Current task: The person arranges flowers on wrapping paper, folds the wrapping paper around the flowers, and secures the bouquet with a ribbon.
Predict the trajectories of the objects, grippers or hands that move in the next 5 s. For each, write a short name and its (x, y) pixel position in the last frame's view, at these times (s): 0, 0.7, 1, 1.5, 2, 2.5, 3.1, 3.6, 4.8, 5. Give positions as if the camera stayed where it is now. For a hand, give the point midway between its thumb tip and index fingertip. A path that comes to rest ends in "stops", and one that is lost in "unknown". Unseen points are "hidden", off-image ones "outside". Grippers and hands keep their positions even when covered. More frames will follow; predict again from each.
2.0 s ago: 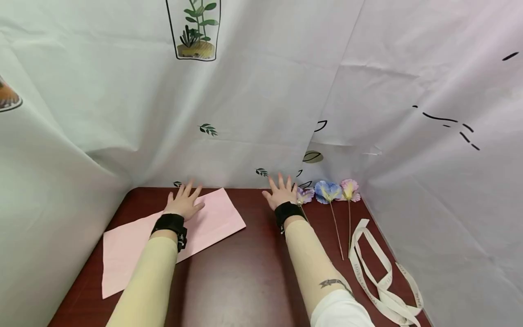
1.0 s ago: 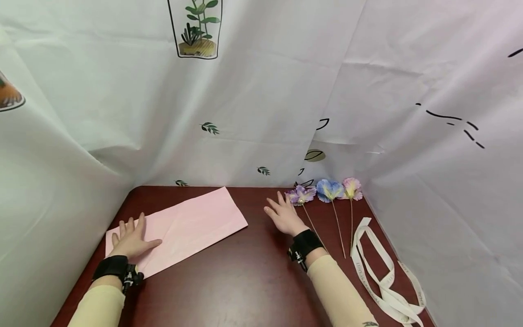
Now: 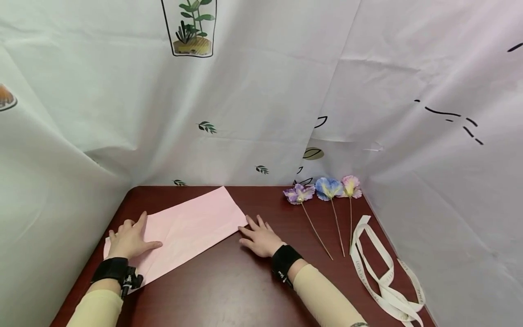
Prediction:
pink and light blue wrapping paper: (178, 233) (178, 246) (182, 255) (191, 257) (195, 264) (196, 254) (209, 261) (213, 259) (229, 243) (223, 241)
left hand: (151, 230) (150, 226) (159, 238) (182, 236) (198, 239) (190, 241) (181, 240) (189, 237) (190, 217) (186, 211)
right hand: (240, 236) (247, 233) (249, 229) (216, 205) (205, 217) (232, 223) (247, 224) (255, 223) (287, 248) (280, 252)

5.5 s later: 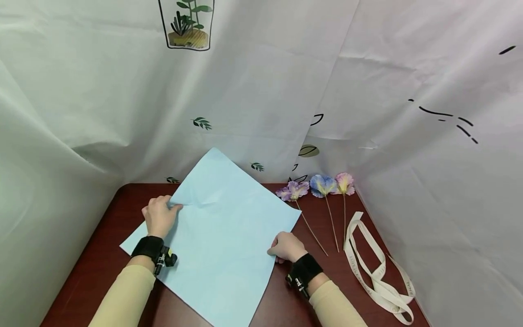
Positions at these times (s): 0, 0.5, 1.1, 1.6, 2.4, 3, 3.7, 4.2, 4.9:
pink and light blue wrapping paper: (217, 241) (215, 238) (218, 227) (217, 222) (222, 223) (222, 218) (219, 220) (223, 223) (223, 223)
left hand: (176, 204) (178, 198) (211, 223) (215, 233) (230, 209) (200, 236) stops
right hand: (272, 256) (261, 234) (254, 229) (256, 225) (257, 225) (259, 224) stops

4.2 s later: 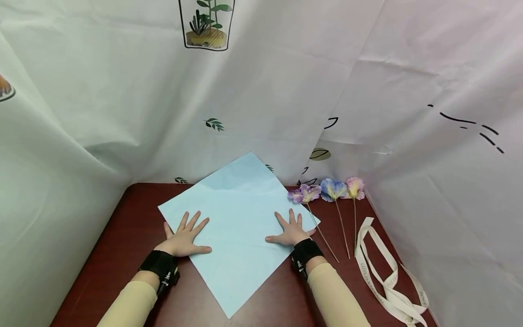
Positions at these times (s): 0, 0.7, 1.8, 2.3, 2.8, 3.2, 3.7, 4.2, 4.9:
purple artificial flower: (305, 196) (305, 196) (306, 196) (268, 178) (244, 184) (240, 185) (240, 186) (238, 186) (246, 187)

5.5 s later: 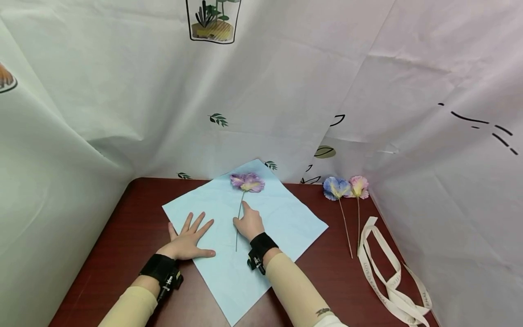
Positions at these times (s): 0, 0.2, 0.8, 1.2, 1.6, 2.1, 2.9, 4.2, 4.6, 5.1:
blue artificial flower: (337, 191) (337, 191) (337, 191) (337, 191) (337, 191) (337, 191) (337, 191) (336, 191) (337, 190) (318, 182)
right hand: (239, 211) (239, 210) (250, 209) (295, 208) (341, 211) (351, 217) (348, 217) (344, 219) (340, 217) (309, 210)

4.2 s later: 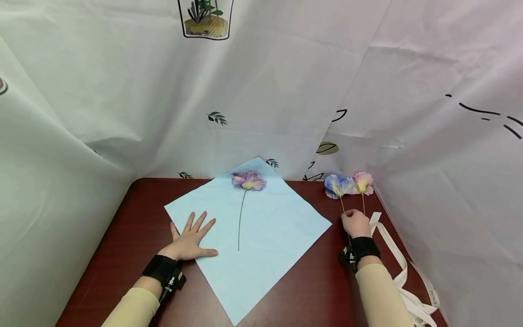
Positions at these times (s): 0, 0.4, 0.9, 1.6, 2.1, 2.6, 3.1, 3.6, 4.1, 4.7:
blue artificial flower: (339, 189) (339, 188) (320, 180) (281, 172) (266, 170) (261, 169) (262, 172) (257, 177) stops
right hand: (348, 217) (343, 215) (311, 209) (270, 205) (256, 203) (253, 201) (253, 202) (251, 204) stops

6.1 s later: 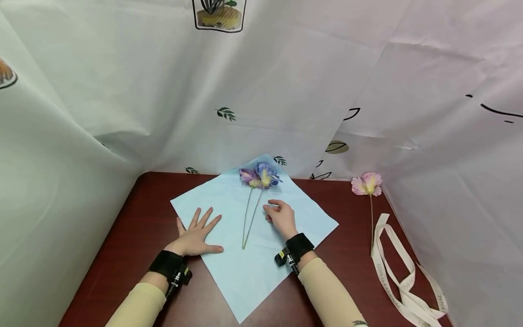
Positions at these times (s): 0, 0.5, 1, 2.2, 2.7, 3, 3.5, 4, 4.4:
pink artificial flower: (368, 186) (368, 186) (368, 186) (368, 187) (368, 187) (368, 188) (369, 179) (339, 166) (305, 161)
right hand: (267, 205) (288, 205) (333, 203) (377, 216) (375, 218) (373, 218) (364, 207) (330, 204) (295, 205)

